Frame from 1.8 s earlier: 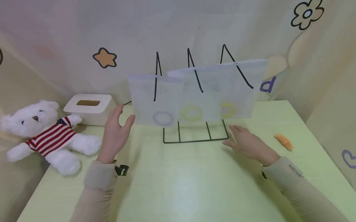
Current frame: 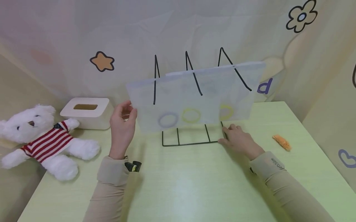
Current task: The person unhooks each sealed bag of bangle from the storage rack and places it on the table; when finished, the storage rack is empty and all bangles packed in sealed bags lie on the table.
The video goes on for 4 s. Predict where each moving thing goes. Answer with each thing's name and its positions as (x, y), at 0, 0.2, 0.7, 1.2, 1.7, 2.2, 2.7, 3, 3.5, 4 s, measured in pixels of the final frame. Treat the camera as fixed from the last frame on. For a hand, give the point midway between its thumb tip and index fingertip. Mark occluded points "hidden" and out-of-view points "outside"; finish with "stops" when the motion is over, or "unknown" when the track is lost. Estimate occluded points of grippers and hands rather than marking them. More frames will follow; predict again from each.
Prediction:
sealed bag with purple bangle: (156, 105) (155, 106) (153, 107) (153, 110) (153, 117) (151, 122) (153, 127) (150, 129) (149, 133) (149, 134)
left hand: (139, 106) (139, 107) (141, 107) (140, 107) (139, 110) (138, 114) (136, 117) (135, 118) (133, 121) (132, 123)

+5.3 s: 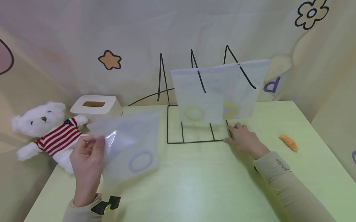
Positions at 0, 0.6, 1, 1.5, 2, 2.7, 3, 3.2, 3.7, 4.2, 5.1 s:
sealed bag with purple bangle: hidden hidden (123, 166) (125, 167) (128, 170) (128, 172) (130, 174) stops
left hand: (110, 137) (97, 147) (97, 149) (103, 150) (110, 152) (114, 152) (116, 154) (116, 156) (117, 156) (118, 157) (120, 168)

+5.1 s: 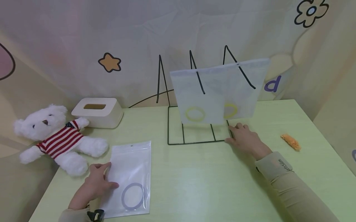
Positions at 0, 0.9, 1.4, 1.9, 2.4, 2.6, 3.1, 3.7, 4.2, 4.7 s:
left hand: (121, 169) (126, 149) (157, 122) (171, 101) (182, 98) stops

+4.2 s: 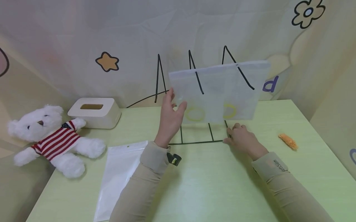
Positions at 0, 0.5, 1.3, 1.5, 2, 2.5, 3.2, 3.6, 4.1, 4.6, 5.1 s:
sealed bag with yellow-green bangle: (197, 97) (197, 97) (197, 98) (197, 98) (197, 98) (196, 98) (196, 100) (196, 102) (195, 103) (196, 107) (197, 111)

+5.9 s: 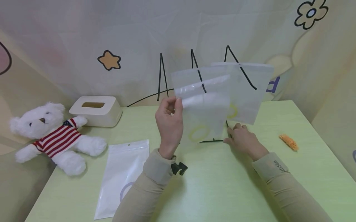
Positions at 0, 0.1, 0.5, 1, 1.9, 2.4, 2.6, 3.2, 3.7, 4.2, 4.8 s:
sealed bag with yellow-green bangle: (203, 113) (203, 113) (203, 116) (204, 118) (203, 123) (194, 143) (186, 148) (177, 140) (175, 150) (171, 161) (170, 169)
left hand: (183, 100) (183, 101) (183, 102) (182, 104) (180, 109) (170, 124) (165, 129) (154, 125) (154, 125) (154, 133) (153, 139)

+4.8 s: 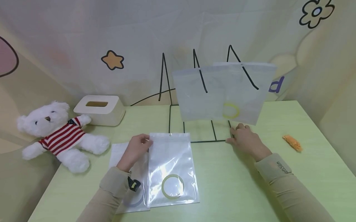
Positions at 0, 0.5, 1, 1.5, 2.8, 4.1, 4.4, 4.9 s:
sealed bag with yellow-green bangle: (172, 168) (172, 169) (171, 171) (168, 177) (170, 181) stops
left hand: (155, 138) (162, 152) (161, 160) (160, 161) (161, 168) (182, 100) (186, 99) (186, 98)

